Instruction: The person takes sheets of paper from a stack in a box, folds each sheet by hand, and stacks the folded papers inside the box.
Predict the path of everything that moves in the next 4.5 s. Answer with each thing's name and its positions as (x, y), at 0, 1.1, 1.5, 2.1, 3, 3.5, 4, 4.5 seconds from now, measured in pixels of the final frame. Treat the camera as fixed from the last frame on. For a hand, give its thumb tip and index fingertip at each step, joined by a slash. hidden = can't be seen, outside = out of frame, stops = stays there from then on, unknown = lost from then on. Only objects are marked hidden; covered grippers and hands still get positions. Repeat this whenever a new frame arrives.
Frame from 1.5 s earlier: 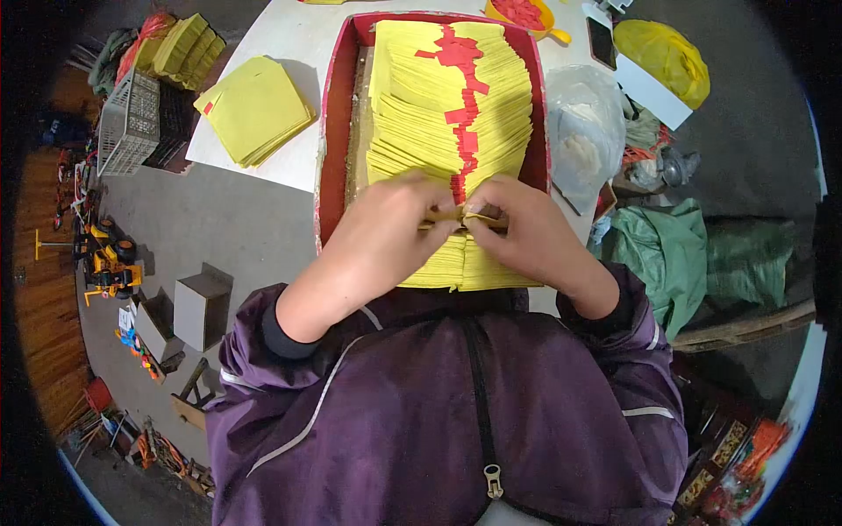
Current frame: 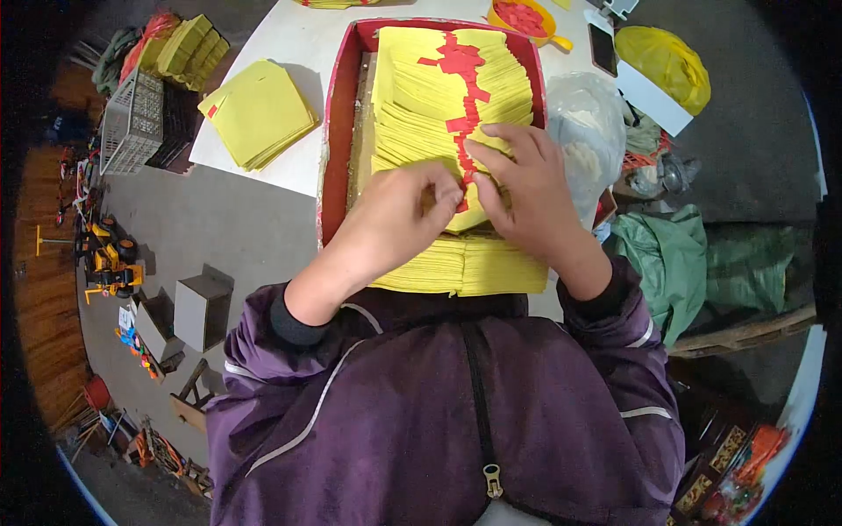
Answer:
small red paper tab: hidden (474, 203) (467, 218) (470, 213) (459, 214) stops
left hand: (447, 207)/(447, 205) (444, 229)/(447, 217) (447, 234)/(449, 225) (442, 229)/(450, 216) (410, 204)/(417, 173) (421, 203)/(425, 171) (425, 189)/(432, 153) (412, 206)/(420, 162)
right hand: (484, 180)/(473, 147) (505, 213)/(489, 209) (494, 223)/(475, 220) (479, 225)/(484, 197) (506, 210)/(489, 163) (533, 204)/(538, 151) (573, 216)/(593, 189) (559, 192)/(579, 149)

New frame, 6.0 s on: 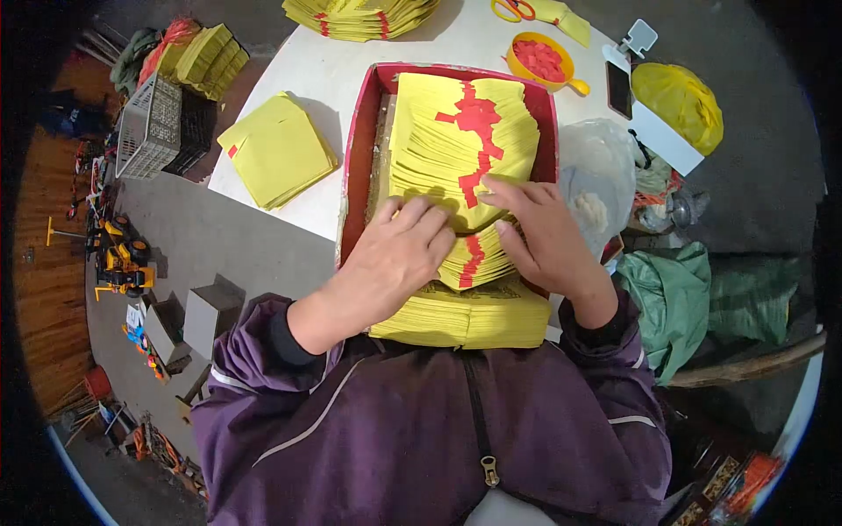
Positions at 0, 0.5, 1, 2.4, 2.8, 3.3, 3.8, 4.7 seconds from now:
small bundle of folded yellow papers: (470, 258) (471, 246) (256, 127) (259, 149) stops
large stack of folded yellow papers with red tabs: (463, 147) (454, 141) (443, 155) (465, 160) (467, 161) (476, 164) (464, 165) (467, 160)
small red paper tab: (466, 281) (456, 280) (218, 144) (218, 157) stops
left hand: (438, 253)/(450, 220) (409, 276)/(416, 254) (226, 164)/(232, 149) (440, 201)/(437, 173) (456, 184)/(444, 157) (448, 124)/(457, 101) (412, 233)/(404, 185) (428, 242)/(431, 235)
right hand: (504, 228)/(486, 192) (526, 170)/(501, 156) (529, 192)/(504, 163) (512, 161)/(503, 113) (511, 165)/(511, 107) (513, 199)/(517, 137) (517, 221)/(523, 164) (501, 210)/(515, 167)

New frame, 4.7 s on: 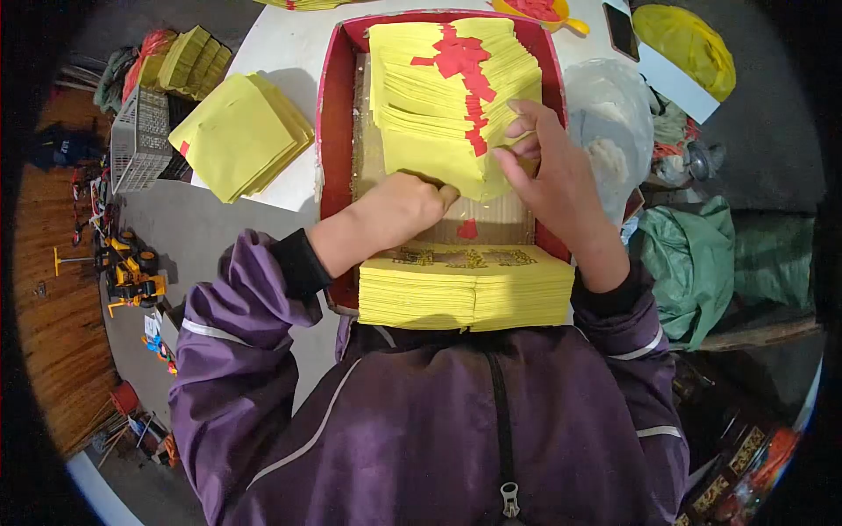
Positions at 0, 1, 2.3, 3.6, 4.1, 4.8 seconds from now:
left hand: (424, 207)/(427, 199) (457, 235)/(463, 220) (391, 333)/(403, 263) (445, 22)/(415, 19) (480, 36)/(458, 10) (434, 152)/(373, 74)
right hand: (502, 160)/(511, 106) (517, 175)/(534, 111) (545, 317)/(545, 241) (489, 209)/(485, 125) (465, 185)/(481, 94) (482, 149)/(544, 64)

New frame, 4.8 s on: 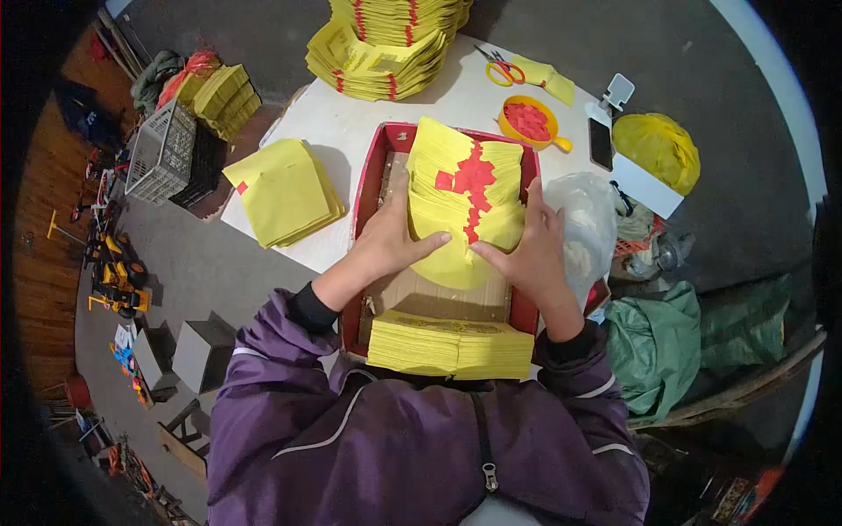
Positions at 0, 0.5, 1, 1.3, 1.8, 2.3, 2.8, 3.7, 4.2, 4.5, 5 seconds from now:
yellow paper sheet: hidden hidden hidden hidden hidden hidden hidden (456, 320) (460, 315) (460, 309) (466, 304)
left hand: (442, 244)/(405, 175) (419, 135)/(425, 148) (434, 213)/(398, 174) (448, 232)/(401, 172) (447, 249)/(399, 182) (440, 242)/(408, 171) (434, 346)/(433, 328) (431, 324)/(434, 312) (439, 319)/(445, 309) (436, 305)/(434, 312) (450, 313)/(452, 310)
right hand: (477, 246)/(530, 184) (472, 248)/(519, 185) (484, 250)/(530, 188) (483, 238)/(532, 180) (490, 257)/(540, 200) (524, 267)/(542, 220) (499, 362)/(482, 345) (476, 329)/(475, 321) (478, 321)/(477, 304) (480, 324)/(478, 295) (481, 305)/(473, 271)

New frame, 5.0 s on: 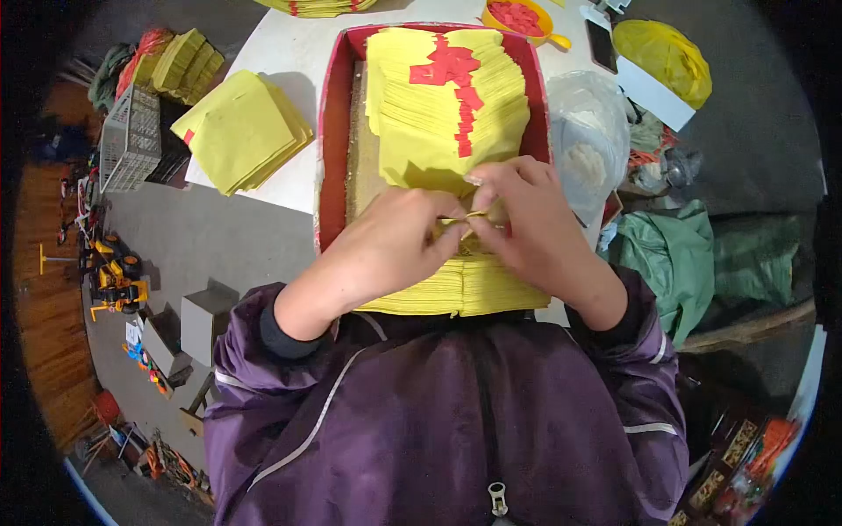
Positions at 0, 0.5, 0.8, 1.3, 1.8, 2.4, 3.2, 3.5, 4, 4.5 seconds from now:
yellow paper sheet: (466, 218) (482, 208) (451, 222) (451, 222) (451, 222) (451, 222) (467, 208) (463, 212) (460, 220) (461, 221)
small red paper tab: hidden hidden (475, 99) (469, 94) (452, 89) (487, 100) (462, 189) (459, 199) (458, 204) (460, 213)
left hand: (447, 233)/(450, 229) (444, 204)/(444, 184) (431, 181)/(428, 166) (416, 129)/(418, 133) (449, 105)/(455, 96) (416, 131)/(417, 109) (441, 216)/(437, 209) (438, 222)/(438, 213) (435, 226)/(440, 218) (438, 223)/(447, 213)
right hand: (485, 219)/(471, 176) (583, 212)/(591, 193) (561, 181)/(563, 159) (484, 112)/(468, 86) (469, 119)/(467, 93) (483, 118)/(483, 112) (493, 190)/(472, 184) (487, 196)/(464, 191) (481, 201)/(472, 173) (480, 224)/(480, 189)

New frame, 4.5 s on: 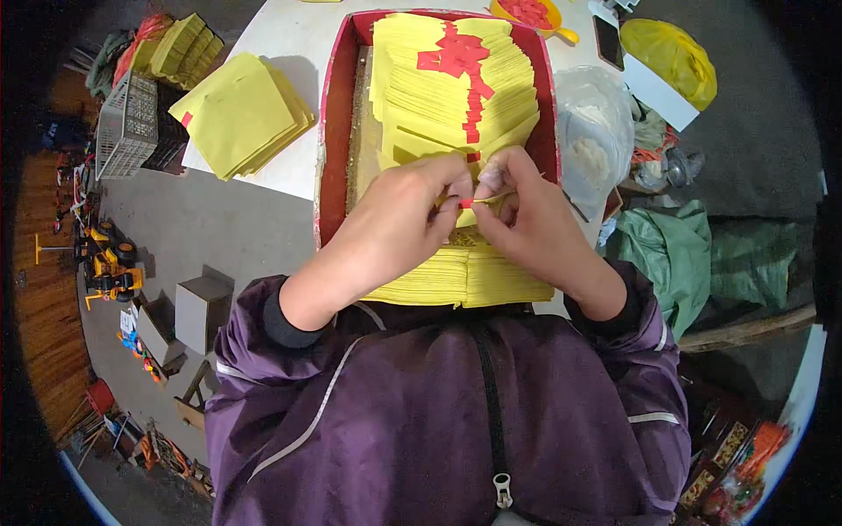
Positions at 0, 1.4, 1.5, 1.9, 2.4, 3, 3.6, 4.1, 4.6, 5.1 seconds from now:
yellow paper sheet: (467, 210) (456, 169) (456, 169) hidden hidden hidden hidden hidden hidden hidden
yellow paper sheet: hidden (474, 215) (472, 213) (475, 190) (476, 191) (479, 193) (472, 208) (474, 206) (471, 214) (473, 216)
small red paper tab: (466, 203) (472, 157) stops
small red paper tab: (514, 219) (514, 219) (514, 219) (514, 219) (514, 219) (529, 184) (496, 178) (477, 192) (471, 180) (472, 206)
left hand: (443, 212)/(452, 202) (451, 221)/(452, 215) (453, 227)/(454, 223) (440, 185)/(440, 182) (443, 195)/(443, 192) (445, 201)/(447, 194) (454, 222)/(457, 208) (457, 214)/(462, 201) (445, 222)/(449, 208) (450, 221)/(456, 208)
right hand: (484, 215)/(486, 179) (494, 220)/(484, 185) (496, 211)/(485, 178) (545, 215)/(530, 201) (527, 227)/(515, 216) (553, 211)/(541, 206) (501, 187)/(495, 177) (507, 192)/(487, 181) (504, 197)/(486, 186) (498, 208)/(485, 201)

